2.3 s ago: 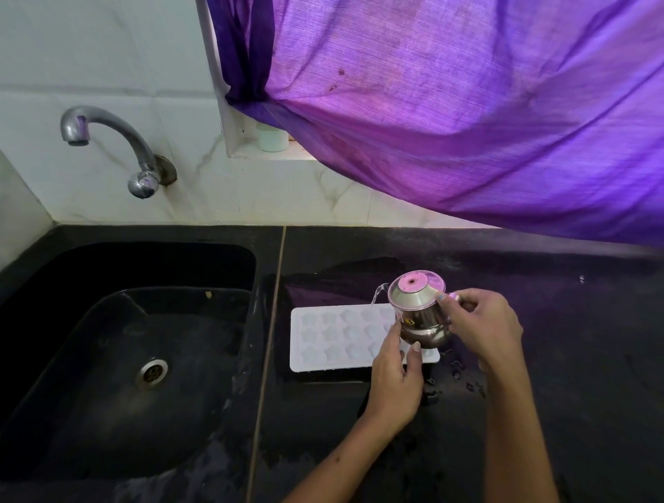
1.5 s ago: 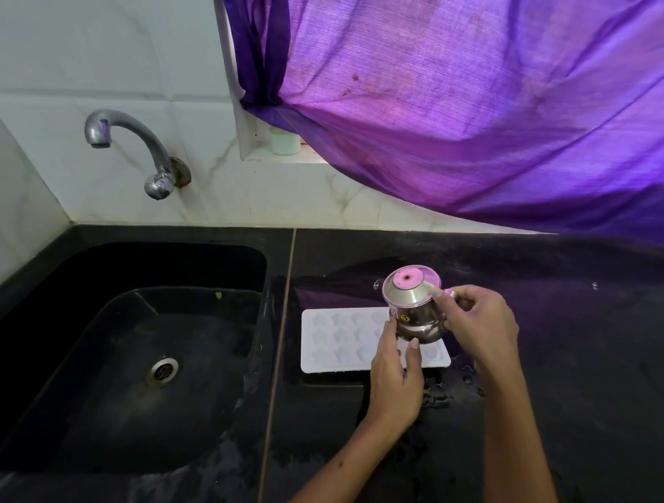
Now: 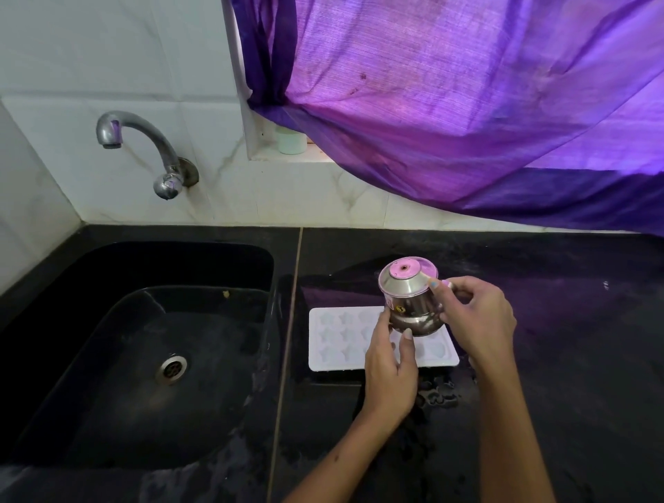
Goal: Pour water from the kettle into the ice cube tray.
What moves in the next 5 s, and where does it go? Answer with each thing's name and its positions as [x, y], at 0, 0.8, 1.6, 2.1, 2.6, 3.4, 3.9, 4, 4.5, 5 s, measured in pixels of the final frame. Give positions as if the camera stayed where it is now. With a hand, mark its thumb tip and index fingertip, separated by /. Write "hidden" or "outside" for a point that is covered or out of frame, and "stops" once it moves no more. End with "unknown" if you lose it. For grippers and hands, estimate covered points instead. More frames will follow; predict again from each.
small steel kettle: [412, 296] [397, 300] [393, 291] [378, 296] [374, 298] [457, 310] [492, 323] [494, 324] [497, 327] [494, 322]
left hand: [408, 330]/[401, 303] [396, 335]/[386, 309] [386, 330]/[374, 300] [381, 335]/[368, 308] [378, 339]/[365, 311] [452, 350]/[435, 317] [496, 365]/[480, 333] [498, 367]/[478, 334] [501, 368]/[484, 339] [489, 362]/[477, 330]
right hand: [432, 277]/[434, 288] [413, 280]/[418, 290] [411, 273]/[415, 284] [393, 274]/[398, 285] [387, 278]/[393, 288] [479, 291]/[484, 305] [509, 299]/[516, 314] stops

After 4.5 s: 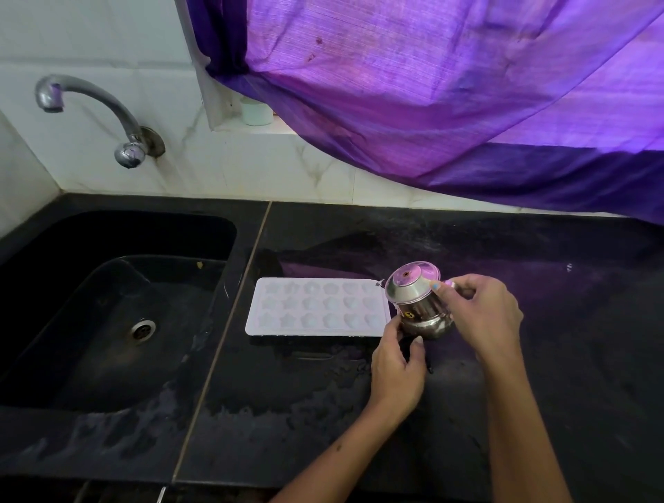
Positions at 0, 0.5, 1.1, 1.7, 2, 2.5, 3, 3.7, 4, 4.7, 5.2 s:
small steel kettle: [418, 299] [414, 293] [399, 293] [394, 293] [397, 289] [381, 285] [374, 288] [372, 291] [366, 282] [347, 282] [348, 283]
left hand: [419, 338]/[410, 311] [408, 332]/[401, 301] [397, 331]/[392, 304] [393, 329]/[386, 304] [389, 328]/[384, 300] [379, 326]/[370, 297] [373, 330]/[364, 303] [364, 330]/[361, 302] [355, 326]/[351, 294] [344, 324]/[338, 296] [345, 324]/[340, 297]
right hand: [433, 276]/[438, 288] [430, 272]/[436, 284] [415, 271]/[421, 281] [408, 271]/[415, 280] [410, 268]/[417, 280] [394, 264]/[401, 271] [384, 267]/[392, 274] [383, 268]/[390, 277] [379, 259]/[385, 268] [357, 257]/[366, 265] [358, 259]/[367, 266]

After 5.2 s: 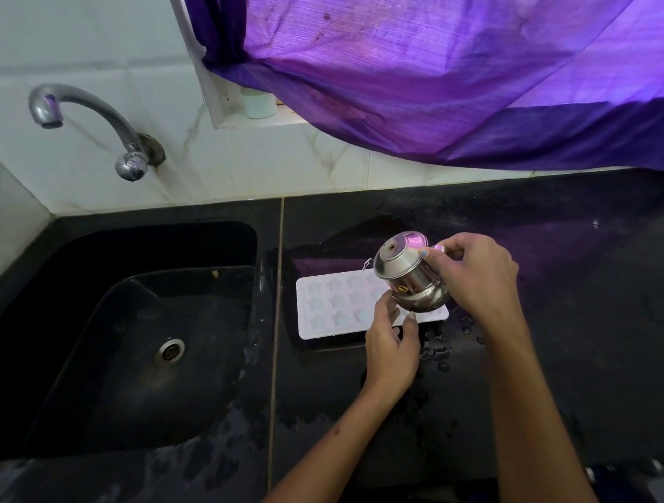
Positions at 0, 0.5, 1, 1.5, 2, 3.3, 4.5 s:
small steel kettle: [410, 272] [403, 261] [387, 269] [388, 270] [388, 271] [361, 272] [468, 282]
left hand: [411, 315]/[397, 287] [399, 307]/[386, 276] [395, 313]/[379, 285] [399, 315]/[382, 289] [396, 317]/[376, 286] [373, 315]/[353, 283] [467, 329]/[451, 293]
right hand: [423, 245]/[431, 252] [415, 234]/[424, 244] [398, 242]/[407, 249] [395, 247]/[404, 252] [395, 247]/[405, 255] [363, 247]/[373, 251] [484, 261]/[496, 274]

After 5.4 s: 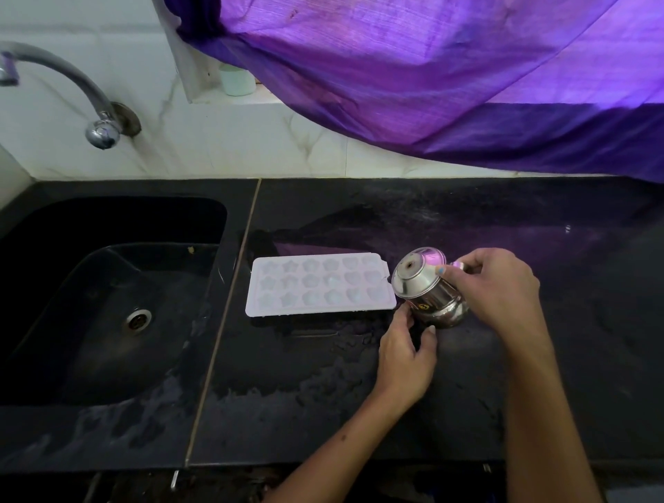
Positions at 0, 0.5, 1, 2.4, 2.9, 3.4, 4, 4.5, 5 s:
small steel kettle: [428, 286] [429, 286] [422, 272] [407, 269] [392, 273] [385, 273] [384, 274] [377, 267] [359, 269]
left hand: [431, 328]/[423, 298] [427, 326]/[416, 296] [423, 320]/[408, 286] [407, 319]/[393, 285] [399, 318]/[384, 287] [395, 318]/[379, 290] [395, 320]/[377, 288] [380, 315]/[359, 281] [364, 309]/[353, 281]
right hand: [438, 264]/[449, 273] [440, 262]/[448, 274] [434, 250]/[443, 260] [419, 250]/[428, 261] [398, 256]/[413, 265] [390, 258]/[402, 264] [388, 257]/[402, 265] [384, 250]/[398, 259] [358, 251]/[373, 256]

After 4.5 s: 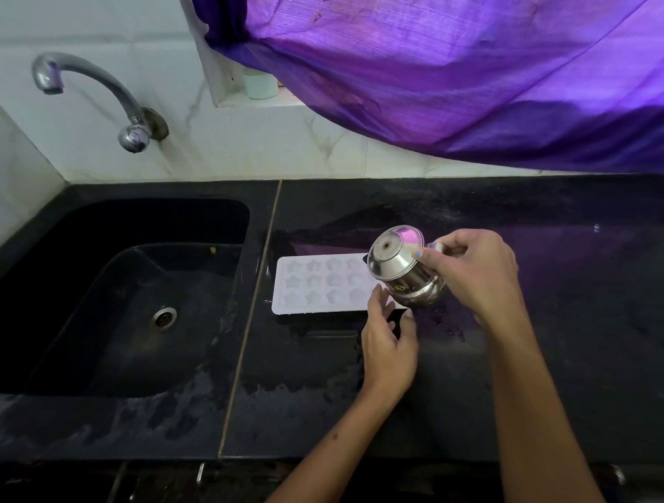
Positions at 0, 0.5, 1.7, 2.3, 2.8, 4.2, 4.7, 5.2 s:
small steel kettle: [405, 265] [385, 267] [370, 263] [359, 263] [354, 260] [328, 258] [321, 245] [321, 201]
left hand: [408, 313]/[385, 280] [391, 307]/[379, 279] [375, 305]/[366, 279] [366, 304]/[358, 280] [359, 299]/[348, 272] [328, 290]/[317, 265] [300, 257]/[296, 232] [301, 208]/[297, 193]
right hand: [414, 248]/[427, 257] [387, 249]/[403, 254] [370, 246]/[386, 249] [356, 245]/[371, 246] [356, 241]/[368, 244] [336, 239]/[347, 247] [343, 236]/[346, 246] [341, 199]/[344, 202]

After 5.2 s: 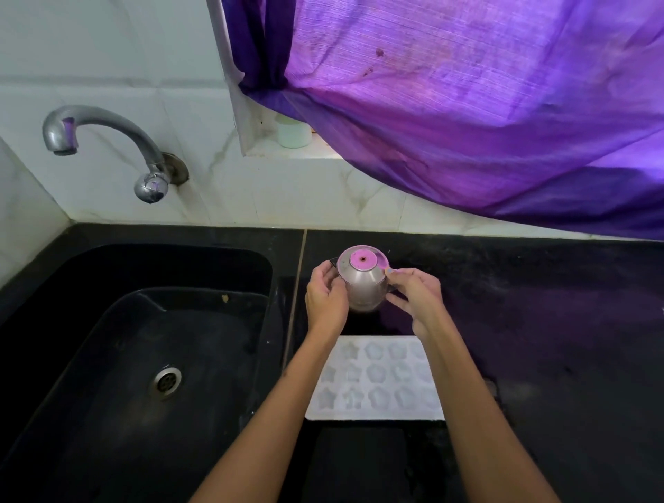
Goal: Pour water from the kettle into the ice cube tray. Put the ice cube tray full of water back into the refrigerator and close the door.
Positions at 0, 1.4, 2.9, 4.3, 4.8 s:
small steel kettle: [363, 277] [362, 258] hidden hidden hidden
white ice cube tray: [378, 378] [390, 377] outside hidden hidden
left hand: [339, 282]/[333, 261] [315, 350]/[312, 351] unknown
right hand: [385, 273]/[389, 278] [456, 351]/[460, 366] outside unknown

